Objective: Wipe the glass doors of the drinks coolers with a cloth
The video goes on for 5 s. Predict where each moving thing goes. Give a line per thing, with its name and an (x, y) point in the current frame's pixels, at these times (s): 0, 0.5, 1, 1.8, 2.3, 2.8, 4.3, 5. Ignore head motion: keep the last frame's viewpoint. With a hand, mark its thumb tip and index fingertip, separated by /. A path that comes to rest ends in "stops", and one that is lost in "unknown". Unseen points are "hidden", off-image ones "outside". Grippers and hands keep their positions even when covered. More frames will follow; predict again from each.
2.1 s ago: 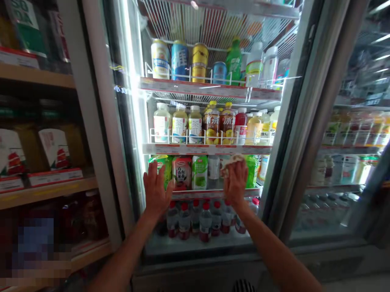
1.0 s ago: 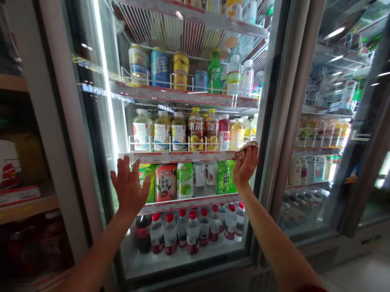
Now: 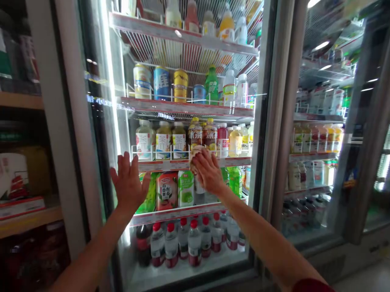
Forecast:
crumpled beige cleaning cloth: (200, 156) (211, 140) (202, 122) (113, 122) (166, 140) (243, 122) (211, 157) (168, 197)
left hand: (149, 172)/(136, 155) (154, 169)/(148, 151) (129, 162)/(115, 144) (96, 166)/(80, 148) (132, 158)/(119, 139) (169, 154)/(163, 136) (182, 192)/(178, 174) (144, 208)/(138, 191)
right hand: (206, 165)/(203, 150) (206, 155)/(208, 139) (187, 137)/(189, 119) (111, 150)/(98, 137) (176, 143)/(167, 130) (235, 136)/(237, 123) (204, 176)/(201, 162) (176, 204)/(163, 198)

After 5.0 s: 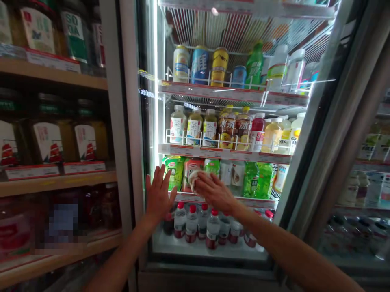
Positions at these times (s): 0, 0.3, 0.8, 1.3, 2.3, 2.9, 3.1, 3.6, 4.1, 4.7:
crumpled beige cleaning cloth: (197, 180) (183, 190) (171, 181) (212, 168) (252, 195) (296, 189) (266, 209) (259, 184) (214, 202) (185, 189)
left hand: (176, 186)/(173, 169) (165, 194)/(163, 179) (153, 202)/(150, 186) (173, 201)/(170, 185) (230, 210)/(235, 194) (236, 212)/(244, 198) (231, 213)/(239, 199) (206, 213)/(211, 198) (181, 215)/(184, 200) (150, 222)/(150, 206)
right hand: (204, 189)/(193, 180) (190, 194)/(179, 187) (173, 195)/(164, 188) (207, 193)/(201, 183) (253, 205)/(249, 196) (280, 201)/(293, 191) (263, 215)/(270, 203) (244, 203)/(245, 190) (216, 213)/(210, 204) (183, 213)/(176, 204)

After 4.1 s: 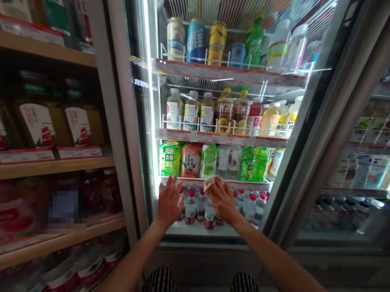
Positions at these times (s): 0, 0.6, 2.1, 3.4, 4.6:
crumpled beige cleaning cloth: (211, 184) (184, 172) (226, 178) hidden (214, 155)
left hand: (181, 196)/(182, 181) (151, 203)/(150, 188) (193, 202)/(195, 187) (208, 190)/(211, 175) (175, 179)/(171, 164)
right hand: (213, 194)/(208, 186) (182, 194)/(175, 186) (220, 198)/(217, 189) unknown

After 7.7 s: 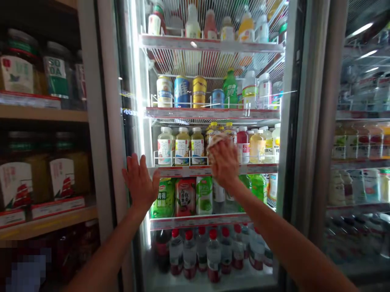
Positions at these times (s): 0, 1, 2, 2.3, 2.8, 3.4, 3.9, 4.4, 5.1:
crumpled beige cleaning cloth: (218, 144) (198, 140) (172, 127) (189, 127) (156, 117) (202, 127) (226, 140) (169, 131) (198, 159)
left hand: (159, 170)/(143, 155) (199, 160)/(195, 140) (187, 138)/(187, 124) (192, 139)/(191, 124) (178, 133)/(176, 117) (194, 139)/(199, 124) (212, 146)/(221, 135) (185, 149)/(188, 134) (189, 167)/(194, 153)
right hand: (219, 159)/(216, 145) (197, 162)/(199, 139) (245, 152)/(248, 137) (247, 153)/(247, 139) (249, 153)/(251, 137) (249, 154)/(250, 139) (249, 155)/(251, 139) (247, 155)/(251, 138) (246, 155)/(251, 138)

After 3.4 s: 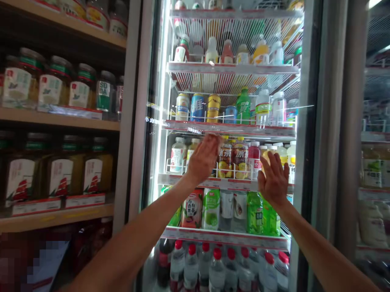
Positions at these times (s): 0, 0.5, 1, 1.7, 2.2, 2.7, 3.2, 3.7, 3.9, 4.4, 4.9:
crumpled beige cleaning cloth: (213, 142) (235, 155) (183, 143) (206, 171) (162, 160) (191, 171) (208, 169) (202, 156) (163, 149) (198, 159) (210, 178)
left hand: (204, 152)/(210, 139) (221, 160)/(230, 150) (196, 161)/(199, 147) (197, 178)/(203, 165) (180, 180)/(182, 166) (189, 185)/(194, 173) (197, 175)/(204, 164) (200, 171)/(205, 158) (183, 163)/(181, 149) (198, 175)/(204, 162) (201, 185)/(208, 173)
right hand: (259, 171)/(260, 156) (259, 172)/(261, 156) (257, 172)/(261, 155) (255, 172)/(261, 156) (252, 173)/(261, 157) (252, 175)/(260, 158) stops

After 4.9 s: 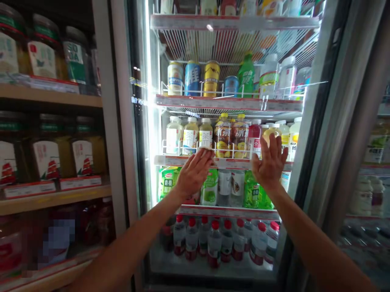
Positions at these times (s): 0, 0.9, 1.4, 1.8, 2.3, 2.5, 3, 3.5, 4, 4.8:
crumpled beige cleaning cloth: (207, 157) (183, 140) (171, 136) (159, 132) (195, 141) (182, 130) (188, 134) (271, 130) (309, 132) (288, 122)
left hand: (198, 164)/(205, 151) (190, 157)/(194, 143) unknown
right hand: (252, 155)/(261, 137) (253, 155)/(261, 138) (253, 155)/(261, 138) (253, 156)/(261, 139) (253, 156)/(261, 139) (254, 155)/(262, 138) (180, 154)/(180, 137) (250, 142)/(255, 123) (310, 133)/(311, 124) (260, 135)/(263, 117)

